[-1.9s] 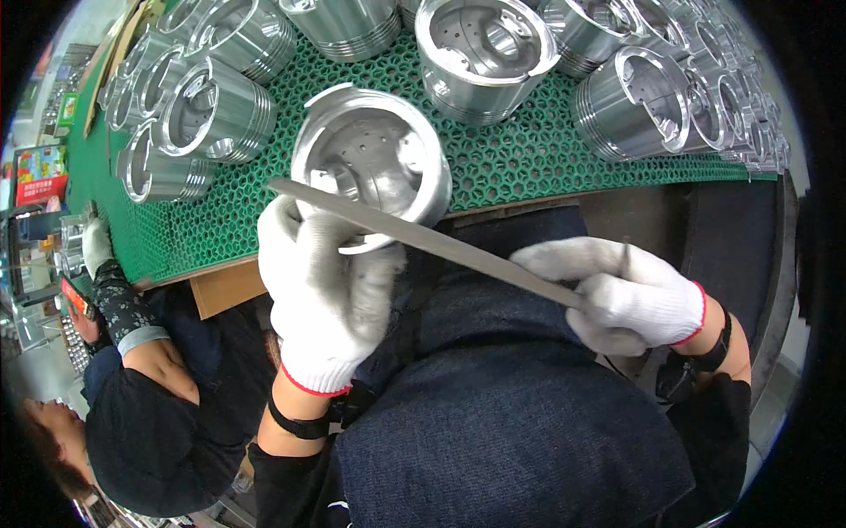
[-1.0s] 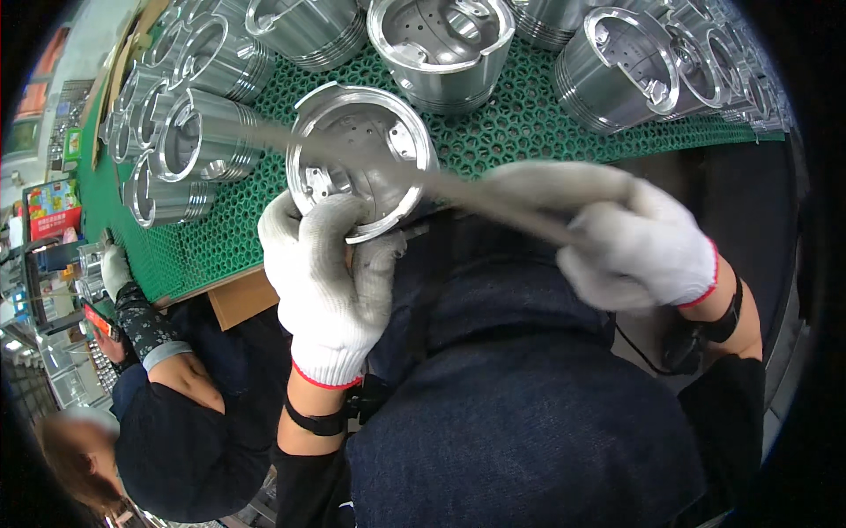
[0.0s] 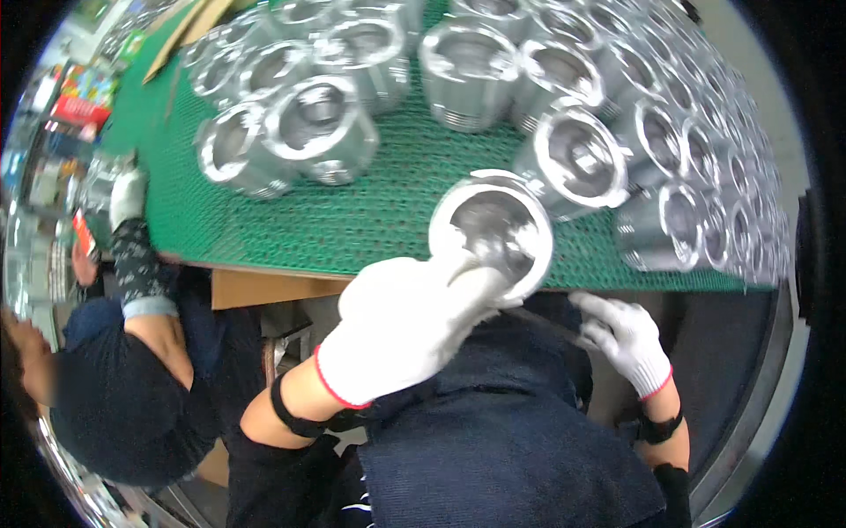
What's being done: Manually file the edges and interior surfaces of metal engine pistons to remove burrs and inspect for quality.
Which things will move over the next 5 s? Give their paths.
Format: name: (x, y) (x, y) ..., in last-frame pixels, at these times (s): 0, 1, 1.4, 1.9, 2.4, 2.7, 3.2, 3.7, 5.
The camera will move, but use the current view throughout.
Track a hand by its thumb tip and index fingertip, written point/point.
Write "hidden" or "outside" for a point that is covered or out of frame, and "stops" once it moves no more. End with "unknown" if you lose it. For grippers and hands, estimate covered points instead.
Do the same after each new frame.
aluminium piston: (492, 238) (181, 159) stops
aluminium piston: (571, 162) (571, 162) (564, 171) (485, 182) (476, 223) (487, 222) (471, 268) (479, 203) (495, 215)
small metal deburring scraper: hidden hidden (587, 301) hidden hidden hidden (555, 266) hidden (593, 249)
left hand: (470, 319)/(490, 284) (392, 238)/(441, 190) (514, 177)/(538, 162) (463, 249)/(467, 217) (450, 226)/(462, 207) (474, 217)/(476, 199) (474, 324)/(473, 298) (461, 270)/(469, 237) (456, 156)/(507, 103)
right hand: (582, 330)/(575, 299) (586, 284)/(565, 255) (582, 305)/(564, 269) (590, 291)/(572, 259) (602, 275)/(586, 236) (564, 243)/(549, 212) (572, 283)/(549, 262) (592, 255)/(575, 217) (596, 261)/(568, 236)

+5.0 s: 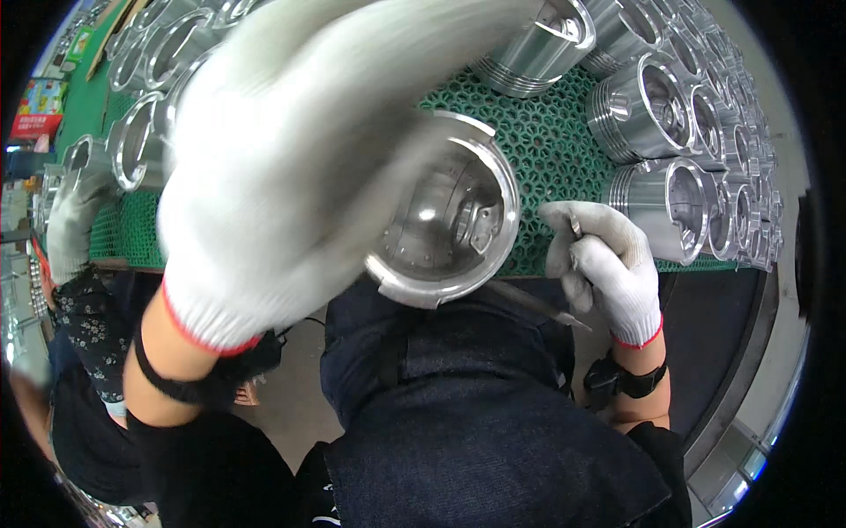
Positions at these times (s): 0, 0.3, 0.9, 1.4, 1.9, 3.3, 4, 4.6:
aluminium piston: (439, 211) (433, 224) (449, 207) (142, 283) (70, 185) (70, 185) hidden hidden
aluminium piston: (232, 100) (232, 100) (232, 100) (232, 100) (232, 100) (438, 243) (424, 173) (429, 204)
small metal deburring scraper: (575, 228) (574, 238) (564, 226) (579, 216) hidden (504, 292) (503, 202) (555, 223)
left hand: (379, 125)/(450, 40) (325, 279)/(373, 192) (365, 393)/(382, 302) (187, 327)/(156, 317) (196, 176)/(206, 103) (452, 320)/(476, 298) (413, 245)/(409, 207) (382, 280)/(409, 257)
right hand: (579, 244)/(543, 210) (579, 254)/(540, 224) (570, 243)/(535, 212) (584, 235)/(552, 206) (573, 236)/(541, 195) (536, 304)/(509, 281) (547, 231)/(530, 194) (564, 239)/(530, 214)

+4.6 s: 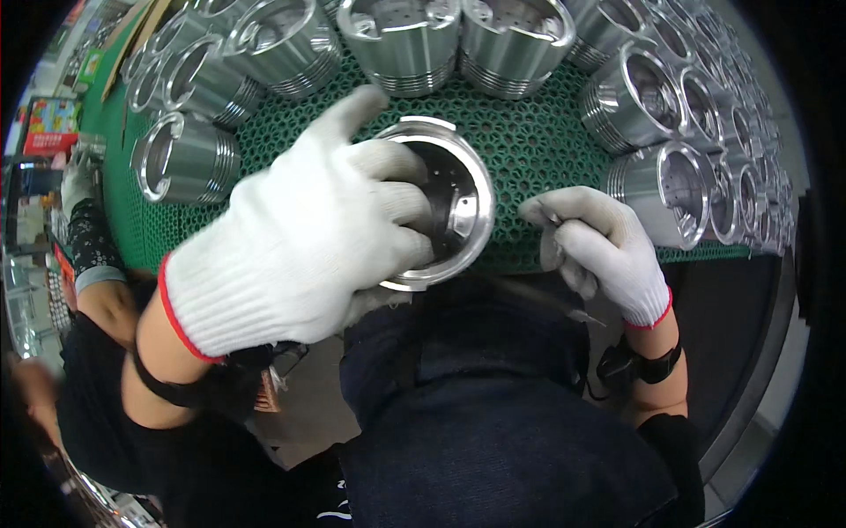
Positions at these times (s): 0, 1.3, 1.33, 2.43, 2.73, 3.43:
aluminium piston: (426, 203) (423, 205) (423, 205) (417, 209) (422, 208) (453, 411)
long flat metal file: (542, 298) (542, 298) (542, 298) (593, 328) (526, 296) (492, 337)
small metal deburring scraper: (551, 216) (570, 220) (572, 218) hidden hidden hidden
left hand: (386, 275)/(409, 253) (398, 405)/(380, 248) (387, 417)/(386, 266) (380, 225)/(360, 145) (413, 215)/(409, 144) (449, 416)/(470, 353)
right hand: (560, 231)/(527, 210) (574, 241)/(541, 221) (576, 238)/(543, 216) (633, 376)/(617, 342) (604, 369)/(568, 319) (592, 382)/(573, 354)

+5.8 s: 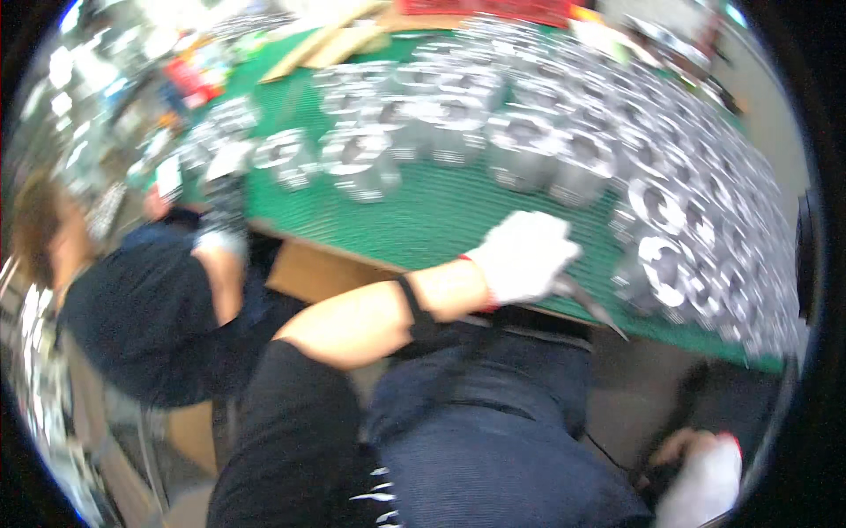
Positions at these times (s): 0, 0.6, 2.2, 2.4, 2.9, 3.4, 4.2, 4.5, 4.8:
aluminium piston: (654, 275) (665, 275) (488, 243) (488, 245) (484, 235) (475, 213) (492, 206) stops
left hand: (567, 289)/(567, 255) (631, 304)/(663, 282) (479, 286)/(482, 249) (481, 281)/(481, 249) (475, 277)/(469, 238) (494, 263)/(476, 224) (498, 238)/(491, 205) stops

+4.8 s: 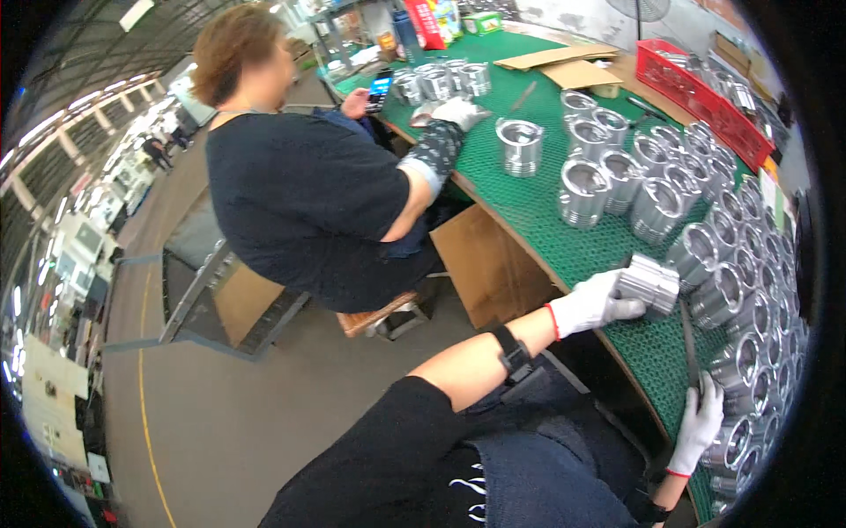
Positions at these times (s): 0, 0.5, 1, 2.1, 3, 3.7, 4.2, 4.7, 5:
aluminium piston: (648, 284) (642, 285) (642, 286) (643, 319) (649, 288) (670, 302) (657, 302) (674, 304) (666, 313)
small metal deburring scraper: hidden hidden hidden hidden hidden (665, 323) (657, 370) (668, 333) (662, 366)
left hand: (641, 312)/(650, 284) (628, 312)/(638, 276) (622, 320)/(639, 293) (612, 363)/(629, 310) (599, 297)/(624, 282) (646, 302)/(654, 292) (625, 332)/(629, 310) (645, 315)/(657, 299) (636, 361)/(658, 343)
right hand: (696, 393)/(708, 373) (690, 390)/(703, 375) (691, 393)/(706, 377) (688, 408)/(702, 386) (696, 408)/(705, 380) (676, 354)/(675, 321) (663, 382)/(654, 365) (681, 366)/(681, 338) (667, 379)/(664, 361)

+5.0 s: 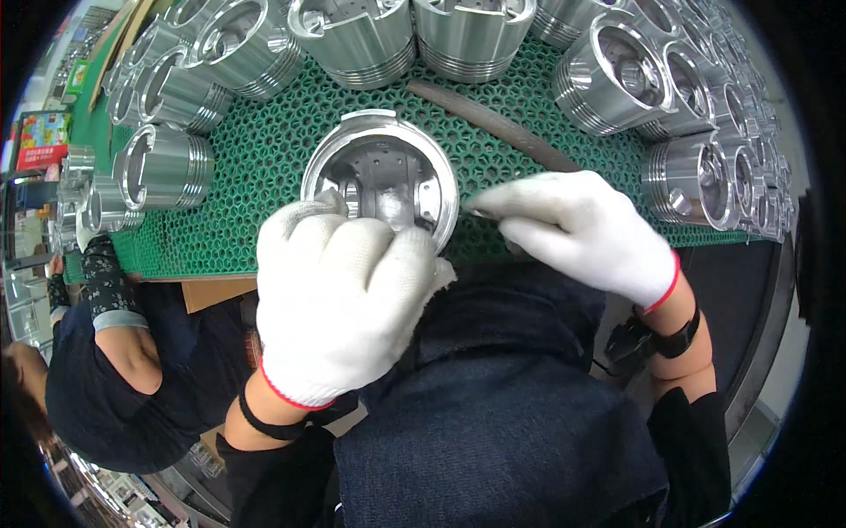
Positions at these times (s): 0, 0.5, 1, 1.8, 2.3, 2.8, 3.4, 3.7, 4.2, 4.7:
aluminium piston: (164, 168) (164, 168) (164, 168) (164, 168) (164, 168) (164, 168) (164, 168) (164, 168) (352, 222) (355, 167)
aluminium piston: (379, 185) (395, 202) (375, 202) (389, 206) (396, 205) (407, 200) (139, 225) (129, 222) stops
long flat metal file: (500, 127) (500, 127) (500, 127) (467, 284) (512, 122) stops
small metal deburring scraper: (481, 214) (551, 172) (574, 184) hidden hidden hidden hidden hidden hidden (463, 150)
left hand: (423, 278)/(420, 238) (316, 266)/(361, 241) (354, 487)/(368, 309) (427, 273)/(384, 235) (387, 298)/(318, 184) (422, 291)/(416, 248) (161, 243)/(137, 235) (180, 214)/(124, 179) (370, 299)/(328, 228) (338, 137)/(328, 116)
right hand: (509, 222)/(477, 202) (564, 193)/(525, 168) (573, 188)/(563, 131) (589, 377)/(539, 299) (584, 238)/(564, 160) (584, 187)/(573, 142) (588, 180)/(576, 137) (591, 184)/(581, 144) (608, 183)/(584, 142) (533, 178)/(482, 135)

